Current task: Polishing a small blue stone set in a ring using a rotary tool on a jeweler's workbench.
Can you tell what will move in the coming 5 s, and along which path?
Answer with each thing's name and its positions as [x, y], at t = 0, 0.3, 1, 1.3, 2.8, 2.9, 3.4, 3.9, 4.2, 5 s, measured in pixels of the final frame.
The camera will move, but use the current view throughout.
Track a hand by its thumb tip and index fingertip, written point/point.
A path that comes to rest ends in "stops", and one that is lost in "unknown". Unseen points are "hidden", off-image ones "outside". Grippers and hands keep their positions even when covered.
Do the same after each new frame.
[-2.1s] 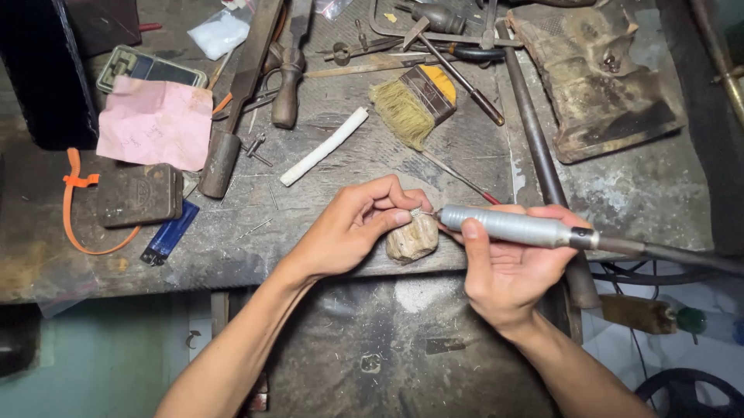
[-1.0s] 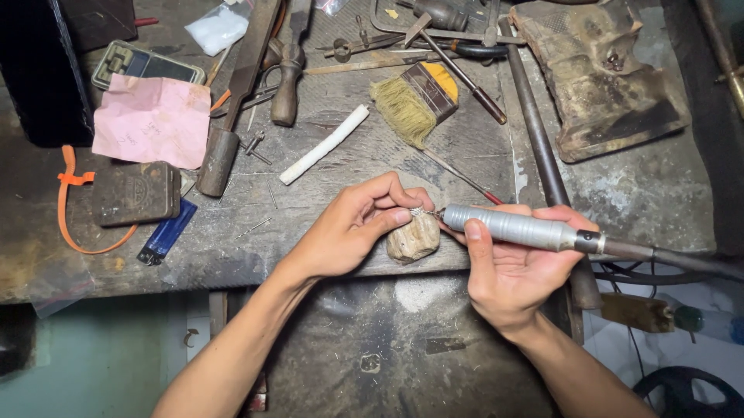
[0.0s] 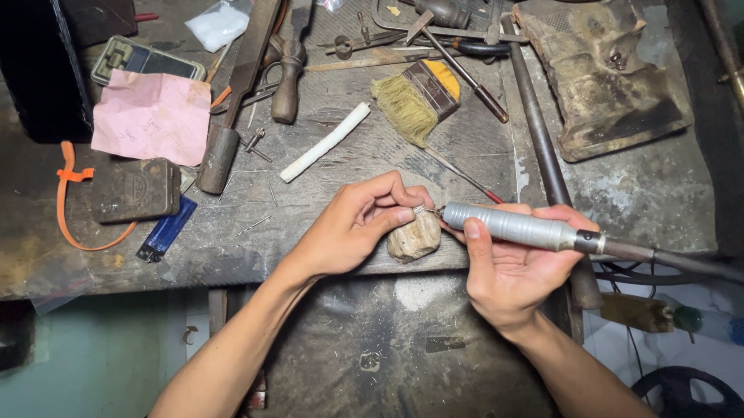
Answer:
left hand: [414, 211]/[397, 218] [415, 210]/[401, 217] [413, 210]/[402, 216] [414, 210]/[398, 216] [412, 210]/[402, 218] [413, 210]/[403, 217] [412, 210]/[404, 216] [413, 210]/[403, 217] [413, 209]/[406, 214] [411, 209]/[412, 211]
right hand: [477, 225]/[542, 212] [467, 224]/[538, 214] [474, 226]/[547, 206] [474, 226]/[548, 205] [464, 227]/[543, 208] [465, 227]/[542, 206] [463, 227]/[539, 208] [462, 226]/[539, 207] [478, 220]/[542, 207] [474, 228]/[545, 206]

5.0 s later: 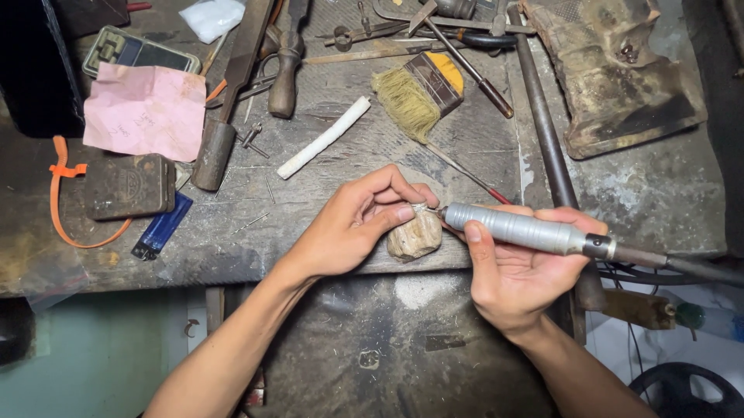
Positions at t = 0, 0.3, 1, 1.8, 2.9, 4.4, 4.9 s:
silver rotary tool handpiece: [527, 231] [526, 231] [519, 230] [543, 232] [534, 239] [530, 232] [526, 233]
silver ring with blue stone: [421, 208] [421, 209] [420, 209] [414, 199] [390, 184] [422, 211] [421, 213]
white wax stick: [325, 138] [325, 138] [325, 138] [325, 138] [427, 202] [346, 151] [346, 151]
left hand: [412, 208]/[413, 210] [414, 210]/[410, 213] [414, 210]/[404, 216] [410, 204]/[413, 203] [411, 224]/[418, 205] [413, 215]/[414, 217] [414, 215]/[406, 220]
right hand: [477, 228]/[552, 206] [477, 229]/[552, 212] [458, 226]/[533, 207] [486, 223]/[558, 213] [485, 237]/[555, 223] [486, 232]/[546, 220] [484, 229]/[544, 219]

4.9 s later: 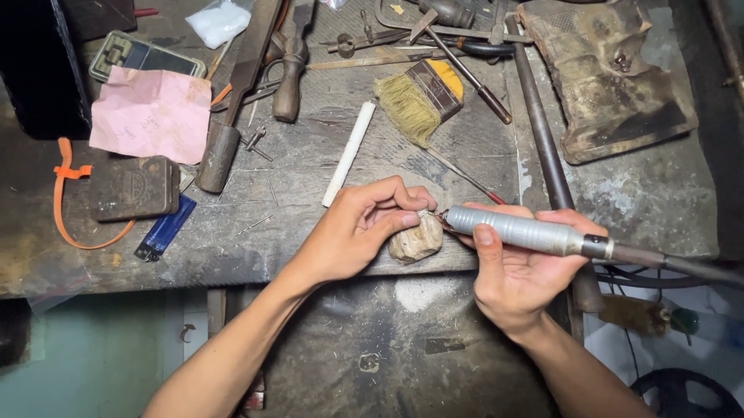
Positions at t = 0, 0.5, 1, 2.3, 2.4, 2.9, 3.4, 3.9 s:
right hand: [485, 230]/[543, 220] [461, 229]/[485, 211] [462, 226]/[482, 210] [457, 227]/[478, 211] [456, 226]/[478, 209] [456, 226]/[477, 209] [451, 223]/[471, 205] [466, 226]/[488, 208]

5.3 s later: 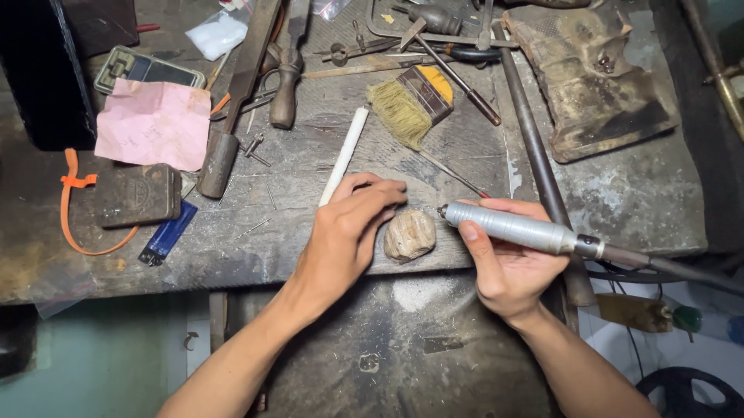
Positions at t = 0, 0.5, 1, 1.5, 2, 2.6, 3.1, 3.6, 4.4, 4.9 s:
silver rotary tool handpiece: [521, 230] [512, 233] [511, 235] [537, 221] [517, 219] [517, 225] stops
silver ring with blue stone: hidden [391, 203] [391, 203] [391, 203] [412, 208] stops
white wax stick: [345, 157] [373, 167] [413, 204] [335, 147] [293, 146] stops
left hand: [394, 209]/[404, 197] [368, 193]/[367, 175] [399, 222]/[407, 204] [337, 178]/[335, 154] [404, 213]/[416, 195] [409, 211]/[417, 205] [410, 210]/[399, 216] [410, 209]/[401, 215] [409, 211]/[403, 215] [413, 208]/[402, 221]
right hand: [464, 223]/[486, 205] [458, 225]/[480, 205] [458, 234]/[477, 214] [494, 212]/[505, 194] [472, 217]/[484, 201] [468, 219]/[487, 204] [466, 219]/[485, 205] [466, 219]/[483, 205] [465, 218]/[484, 206] [459, 220]/[479, 205]

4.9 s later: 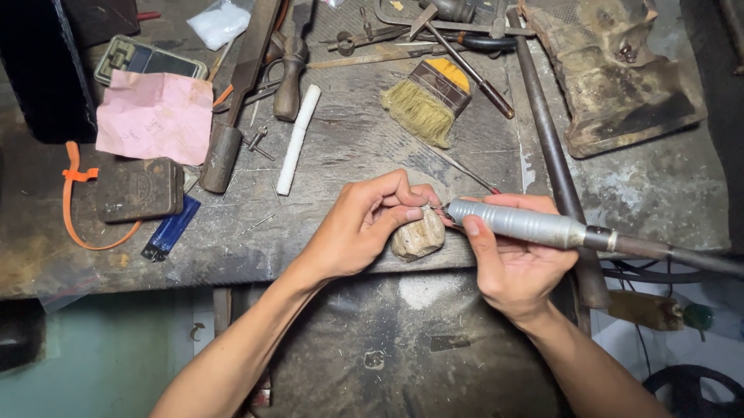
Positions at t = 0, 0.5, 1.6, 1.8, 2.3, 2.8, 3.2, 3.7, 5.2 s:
silver rotary tool handpiece: [529, 225] [531, 222] [527, 222] [525, 223] [557, 216] [542, 226] [531, 230] [525, 236] [521, 237]
left hand: [423, 206]/[411, 219] [422, 206]/[413, 218] [422, 206]/[406, 217] [422, 207]/[402, 219] [422, 205]/[424, 206] [421, 207]/[411, 211] [421, 208]/[410, 213] stops
right hand: [471, 218]/[492, 203] [470, 218]/[494, 202] [461, 217]/[487, 202] [463, 218]/[489, 200] [508, 210]/[531, 189] [491, 218]/[506, 199] [476, 224]/[496, 207] [473, 228]/[495, 210] [457, 227]/[483, 210]

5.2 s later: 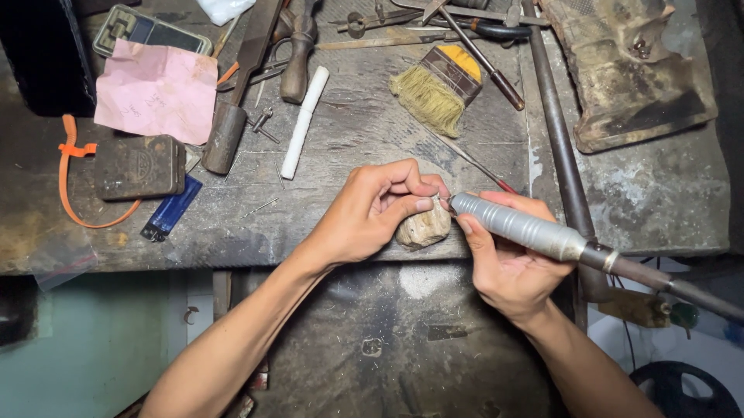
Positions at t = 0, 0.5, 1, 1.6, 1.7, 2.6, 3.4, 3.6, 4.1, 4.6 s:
silver rotary tool handpiece: [530, 230] [531, 227] [531, 225] [533, 222] [533, 222] [534, 222] [531, 224] [532, 226] [537, 225] [567, 229]
right hand: [465, 218]/[493, 202] [465, 216]/[491, 200] [464, 215]/[492, 200] [465, 213]/[492, 197] [466, 213]/[490, 198] [465, 213]/[493, 198] [463, 214]/[489, 198] [465, 216]/[494, 199] [471, 215]/[498, 197] [493, 215]/[520, 196]

